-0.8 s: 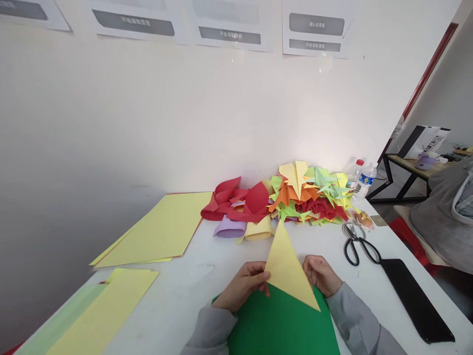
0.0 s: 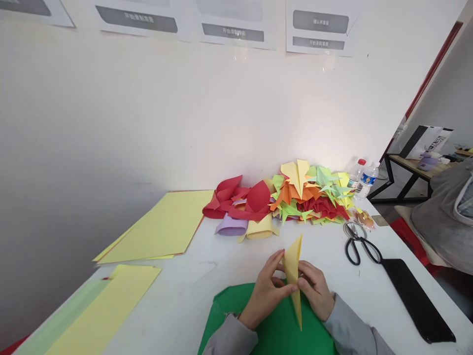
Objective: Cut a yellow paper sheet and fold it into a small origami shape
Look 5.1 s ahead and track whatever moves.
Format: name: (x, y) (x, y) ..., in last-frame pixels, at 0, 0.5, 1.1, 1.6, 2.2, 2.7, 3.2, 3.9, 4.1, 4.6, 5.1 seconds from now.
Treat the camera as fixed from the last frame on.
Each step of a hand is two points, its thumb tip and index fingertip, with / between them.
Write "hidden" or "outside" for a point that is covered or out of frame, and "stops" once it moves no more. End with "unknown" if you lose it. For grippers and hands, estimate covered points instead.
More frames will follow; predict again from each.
left hand: (295, 284)/(288, 250) (297, 299)/(292, 251) (299, 298)/(293, 252) (300, 295)/(294, 252) (300, 300)/(293, 252) (299, 300)/(293, 251) (293, 295)/(290, 250) (296, 289)/(288, 250) (296, 291)/(289, 251) stops
right hand: (298, 280)/(287, 267) (295, 284)/(289, 265) (294, 289)/(292, 259) (293, 289)/(291, 261) (292, 293)/(290, 262) (294, 287)/(292, 261) (297, 280)/(297, 259) (297, 281)/(295, 258) (298, 280)/(296, 260) (297, 274)/(296, 264) (300, 272)/(297, 266)

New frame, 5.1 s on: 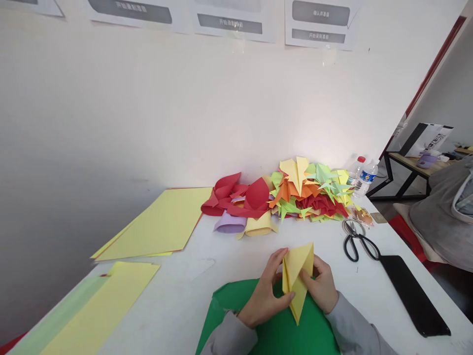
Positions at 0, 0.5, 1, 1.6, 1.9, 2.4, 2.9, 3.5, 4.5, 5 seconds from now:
folded yellow paper: (298, 274) (296, 277) (292, 287) (293, 282) (293, 277) (290, 291) (285, 287) (287, 301) (288, 304) (287, 306)
left hand: (294, 291)/(290, 249) (300, 298)/(290, 251) (276, 281)/(287, 254) (284, 284)/(290, 253) (280, 269)/(287, 252) (281, 260)/(288, 261) (279, 260)/(286, 262) (284, 263)/(283, 274) (288, 269)/(284, 278) (287, 266)/(283, 279)
right hand: (298, 268)/(296, 262) (295, 278)/(291, 281) (299, 266)/(297, 269) (301, 262)/(299, 259) (306, 267)/(299, 255) (298, 274)/(292, 270) (307, 263)/(298, 255) (293, 273)/(294, 280) stops

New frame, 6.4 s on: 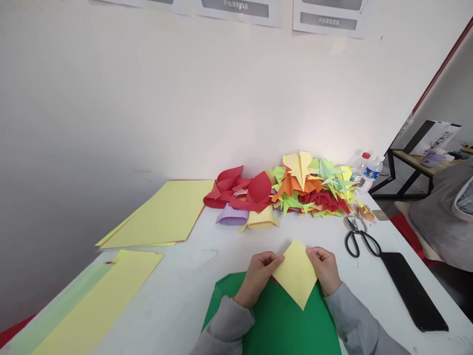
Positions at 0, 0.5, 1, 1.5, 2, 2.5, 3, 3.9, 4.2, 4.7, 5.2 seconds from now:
folded yellow paper: (297, 274) (299, 270) (299, 267) (286, 293) (285, 298) (285, 300) (285, 307) (285, 303) (284, 300) (286, 293) (288, 285)
left hand: (285, 256)/(278, 269) (284, 253)/(272, 269) (282, 253)/(272, 266) (290, 264)/(286, 272) (292, 269)/(285, 280) (289, 259)/(275, 276) (294, 270)/(286, 282) (287, 259)/(275, 275) (286, 257)/(277, 271) (290, 266)/(284, 273) (292, 277)/(289, 274)
right hand: (306, 250)/(304, 257) (309, 248)/(307, 255) (311, 246)/(308, 254) (294, 264)/(295, 273) (293, 267)/(291, 276) (293, 266)/(293, 279) (291, 271)/(295, 283) (293, 270)/(297, 283) (293, 269)/(297, 281) (295, 267)/(298, 278) (295, 264)/(298, 276)

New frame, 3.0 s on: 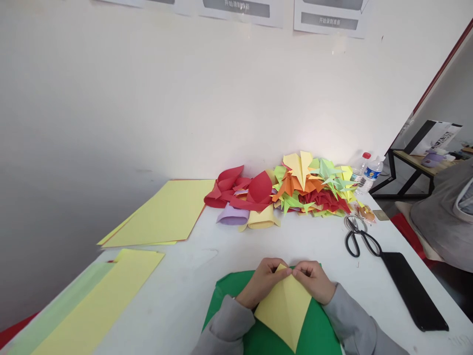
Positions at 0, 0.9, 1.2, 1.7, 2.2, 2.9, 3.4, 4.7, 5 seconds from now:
folded yellow paper: (285, 307) (285, 302) (285, 299) (287, 292) (288, 284) (287, 271) (286, 268) (298, 312) (296, 306)
left hand: (294, 269)/(286, 281) (288, 259)/(276, 274) (286, 256)/(278, 271) (291, 266)/(285, 272) (292, 276)/(289, 274) (287, 266)/(286, 260) (286, 265)/(286, 259) (293, 304)/(297, 300) (294, 298)/(294, 294)
right hand: (291, 270)/(295, 283) (294, 270)/(297, 282) (294, 268)/(297, 280) (295, 266)/(298, 277) (296, 264)/(299, 275) (303, 257)/(301, 265) (301, 260)/(299, 264) (295, 267)/(298, 278) (298, 264)/(299, 274)

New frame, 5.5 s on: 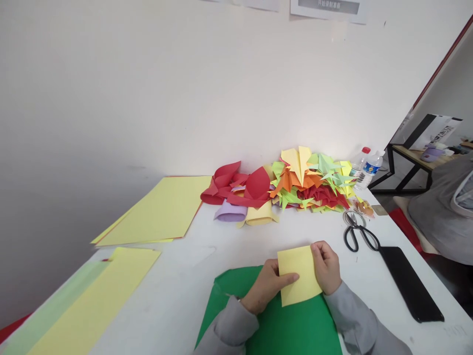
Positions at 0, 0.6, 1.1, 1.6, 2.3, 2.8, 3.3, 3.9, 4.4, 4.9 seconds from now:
folded yellow paper: (299, 275) (303, 269) (305, 267) (304, 264) (294, 268) (294, 268) (289, 297) (291, 303) (290, 296) (291, 296)
left hand: (301, 276)/(301, 268) (299, 290)/(299, 288) (299, 293)/(297, 290) (299, 284)/(292, 288) (290, 263)/(288, 266) (282, 255)/(283, 268) (291, 269)/(294, 273) (292, 263)/(291, 276) (289, 262)/(286, 276) (289, 261)/(286, 275)
right hand: (312, 246)/(311, 255) (315, 241)/(314, 251) (315, 239)/(315, 250) (316, 238)/(315, 247) (296, 267)/(293, 262) (294, 267)/(291, 261) (290, 297)/(286, 288) (291, 302)/(287, 297) (289, 295)/(286, 286) (294, 260)/(301, 277)

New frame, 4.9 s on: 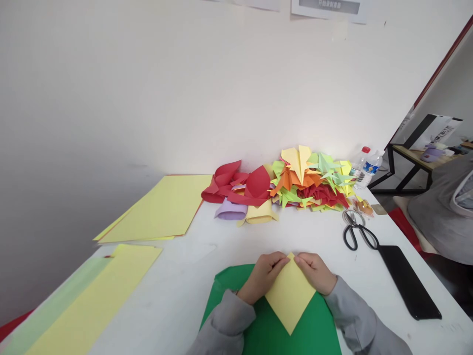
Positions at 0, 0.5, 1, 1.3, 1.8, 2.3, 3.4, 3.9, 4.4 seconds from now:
folded yellow paper: (290, 293) (292, 290) (291, 265) stops
left hand: (288, 258)/(286, 272) (288, 256)/(284, 270) (278, 246)/(278, 254) (281, 257)/(284, 255) (291, 275)/(288, 272) (290, 287)/(292, 266) (286, 284)/(292, 268) (286, 285)/(292, 268) (285, 280)/(291, 266)
right hand: (294, 257)/(301, 274) (296, 254)/(300, 271) (305, 245)/(301, 251) (305, 247)/(301, 247) (300, 258)/(298, 253) (297, 264)/(293, 254) (294, 268)/(291, 247) (294, 270)/(291, 247) unknown

